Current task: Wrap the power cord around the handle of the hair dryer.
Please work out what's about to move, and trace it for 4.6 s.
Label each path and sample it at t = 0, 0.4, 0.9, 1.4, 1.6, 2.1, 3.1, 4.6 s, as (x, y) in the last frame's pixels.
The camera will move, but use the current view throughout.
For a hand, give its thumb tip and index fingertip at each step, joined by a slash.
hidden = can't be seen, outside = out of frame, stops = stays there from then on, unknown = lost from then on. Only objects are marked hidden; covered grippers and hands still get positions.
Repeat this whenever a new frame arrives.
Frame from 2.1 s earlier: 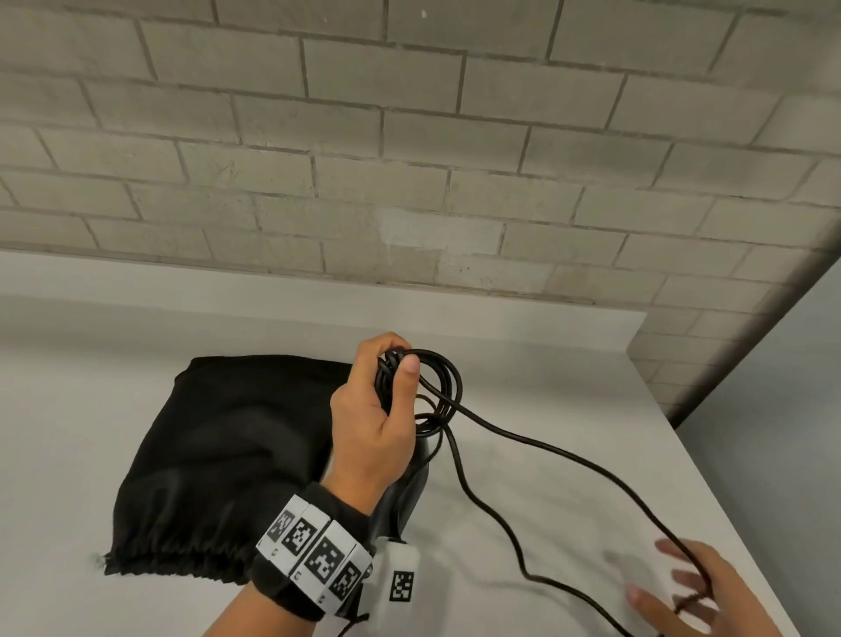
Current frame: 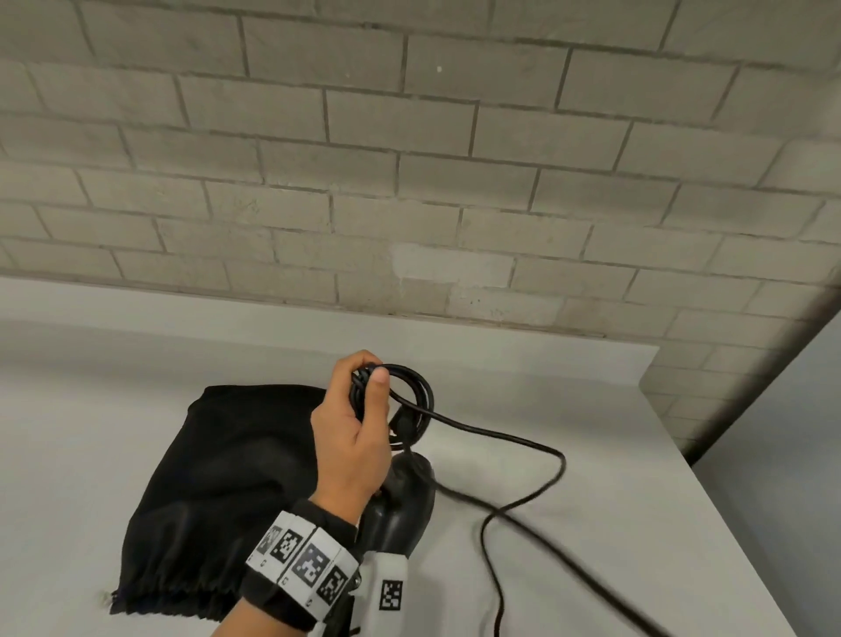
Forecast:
black hair dryer with power cord: hidden hidden hidden (446, 507) (451, 511) (451, 515) (442, 498) (435, 477)

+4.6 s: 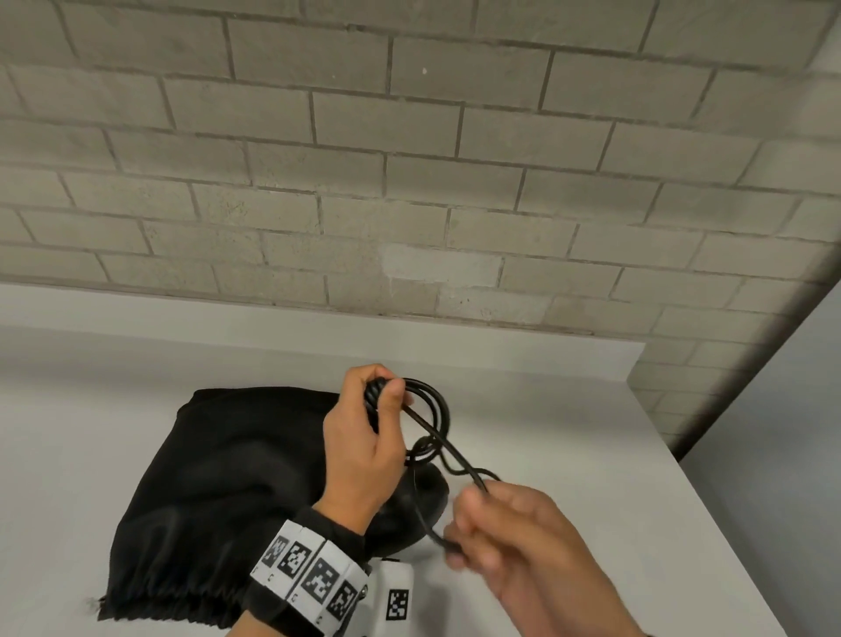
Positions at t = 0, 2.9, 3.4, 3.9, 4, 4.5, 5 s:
black hair dryer with power cord: (420, 473) (424, 483) hidden hidden hidden (424, 492) (436, 508)
right hand: (456, 523)/(461, 542) (426, 517)/(420, 545) unknown

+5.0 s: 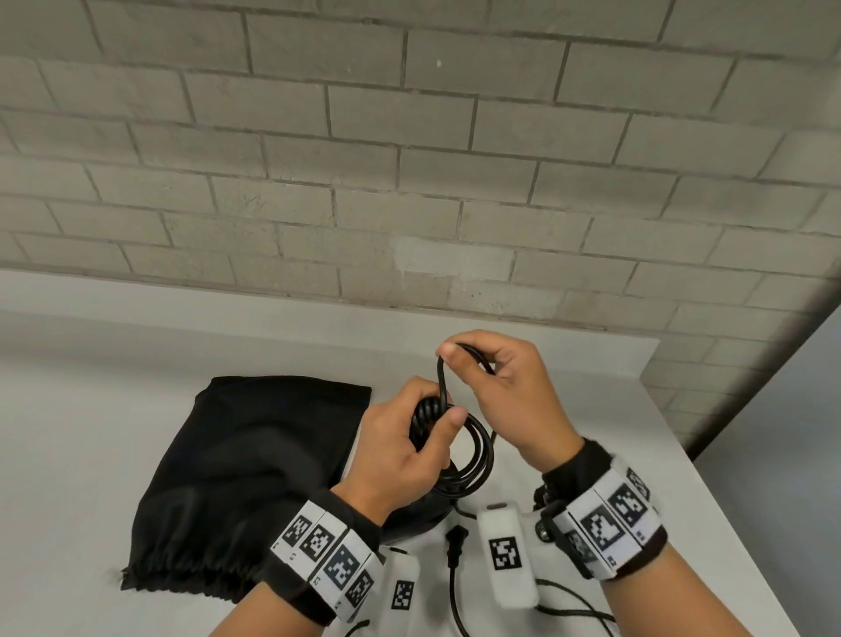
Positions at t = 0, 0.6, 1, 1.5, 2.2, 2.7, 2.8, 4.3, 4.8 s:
black hair dryer with power cord: (444, 491) (438, 471) (437, 472) (435, 477) (442, 467) (438, 463) (442, 461) (411, 449) (441, 464)
left hand: (460, 404)/(449, 408) (428, 388)/(424, 388) (435, 378)/(435, 379) (435, 380)/(431, 390) (437, 383)/(440, 374) (434, 381)/(435, 369) (438, 380)/(441, 373) (407, 347)/(408, 350) (443, 364)/(441, 362)
right hand: (446, 348)/(437, 355) (452, 413)/(445, 419) (447, 431)/(437, 419) (445, 430)/(445, 410) (461, 403)/(463, 449) (467, 415)/(443, 438) (481, 405)/(463, 441) unknown

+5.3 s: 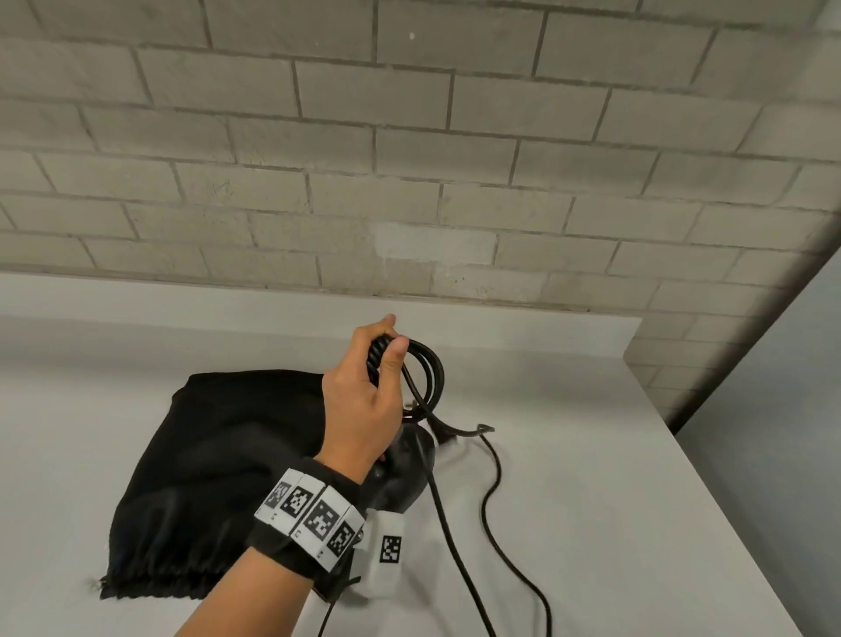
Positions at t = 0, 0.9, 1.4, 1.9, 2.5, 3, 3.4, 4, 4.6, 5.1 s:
black hair dryer with power cord: (409, 447) (403, 450) (416, 453) (416, 457) (431, 475) (431, 481) (423, 469) (427, 456) (426, 463) (424, 449)
left hand: (401, 339)/(400, 335) (387, 344)/(391, 347) (406, 354)/(410, 356) (407, 362)/(411, 350) (448, 387)/(438, 380) (434, 395)/(434, 393) (424, 385)/(408, 378) (429, 376)/(419, 362) (421, 370)/(415, 353) (403, 361)/(401, 354)
right hand: outside (485, 545)/(468, 547) (509, 544)/(512, 506) (449, 405)/(454, 411) (421, 342)/(414, 356) (442, 365)/(436, 372) (432, 423)/(425, 388) (436, 398)/(445, 373) (421, 404)/(416, 420) (439, 405)/(432, 401)

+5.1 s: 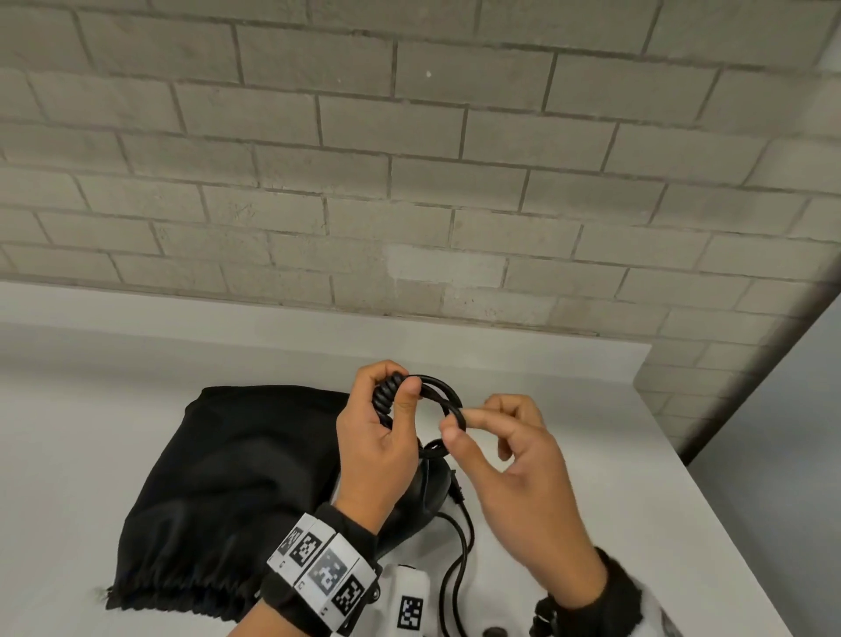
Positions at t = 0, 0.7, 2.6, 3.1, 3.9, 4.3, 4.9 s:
black hair dryer with power cord: (430, 470) (425, 475) (421, 464) (412, 458) (426, 479) (416, 462) (432, 472)
left hand: (412, 382)/(410, 375) (420, 378)/(415, 370) (402, 369)/(397, 365) (388, 362)/(382, 358) (427, 375)/(419, 374) (401, 367)/(394, 362) (427, 385)/(424, 365)
right hand: (445, 426)/(439, 423) (428, 526)/(444, 506) (565, 574)/(595, 536) (427, 570)/(422, 575) (445, 467)/(425, 479) (521, 551)/(511, 579) (466, 423)/(470, 430)

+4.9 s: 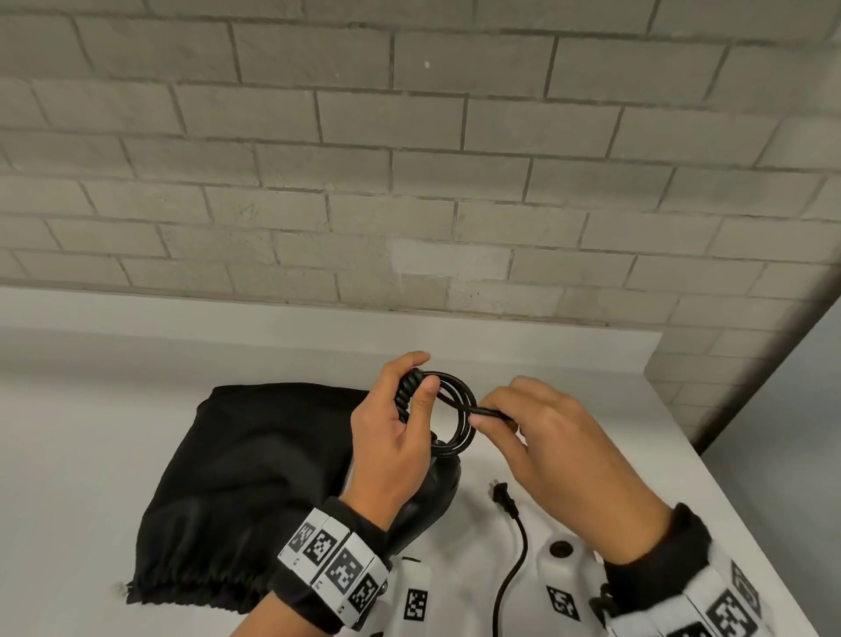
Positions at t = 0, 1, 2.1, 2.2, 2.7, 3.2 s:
black hair dryer with power cord: (440, 466) (451, 482) (444, 468) (443, 464) stops
left hand: (432, 379)/(429, 359) (462, 400)/(452, 403) (436, 383)/(437, 382) (430, 378)/(433, 383) (418, 380)/(421, 384) (424, 374)/(423, 377)
right hand: (472, 417)/(477, 424) (457, 382)/(454, 387) (450, 429)/(451, 413) (445, 432)/(445, 420) (471, 395)/(477, 452) (469, 440)/(468, 488)

